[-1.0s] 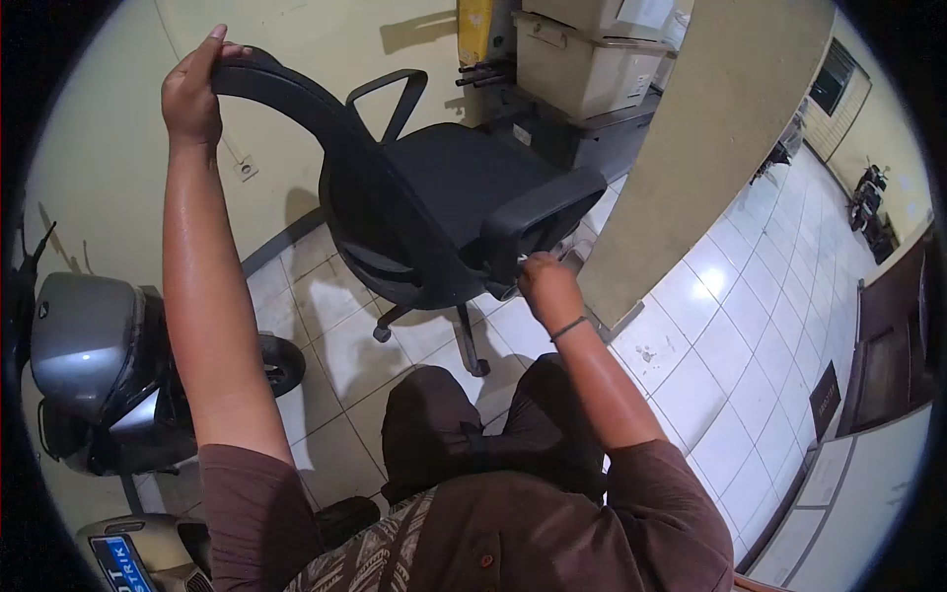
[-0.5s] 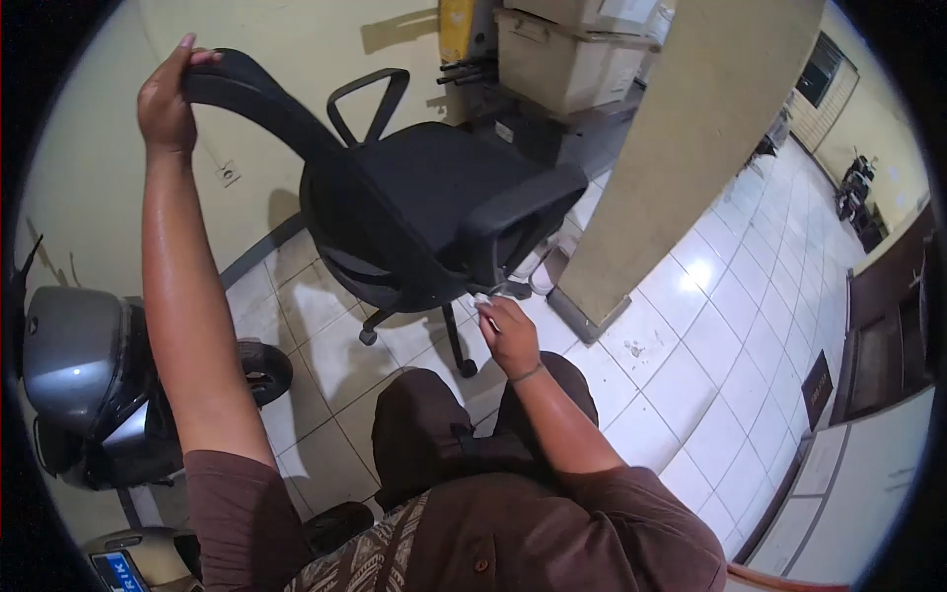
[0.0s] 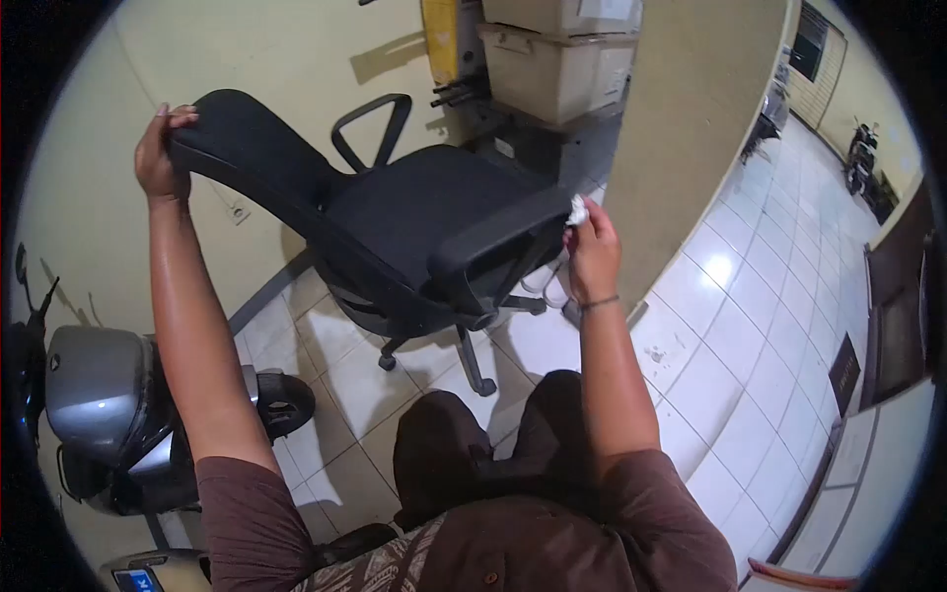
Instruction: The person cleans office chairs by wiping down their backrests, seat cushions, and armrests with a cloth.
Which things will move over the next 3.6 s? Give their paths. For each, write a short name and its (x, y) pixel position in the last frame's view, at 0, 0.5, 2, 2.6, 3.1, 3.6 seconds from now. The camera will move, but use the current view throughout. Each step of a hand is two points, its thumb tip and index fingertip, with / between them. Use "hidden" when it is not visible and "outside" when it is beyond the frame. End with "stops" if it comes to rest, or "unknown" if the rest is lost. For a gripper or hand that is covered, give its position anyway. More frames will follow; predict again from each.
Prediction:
black mesh office chair: (407, 226) (384, 223) (369, 158) (379, 171) (348, 157) (344, 140)
small white cloth: (577, 210) (527, 268) (619, 270) hidden hidden hidden
left hand: (162, 121)/(181, 108) (184, 99)/(175, 95) (296, 272)/(261, 270) (283, 268)/(264, 262) (264, 240)/(246, 240) (263, 216)/(245, 217)
right hand: (580, 218)/(576, 209) (530, 257)/(520, 248) (624, 257)/(634, 235) (532, 163)/(559, 137) (478, 138)/(508, 120) (478, 159)/(498, 124)

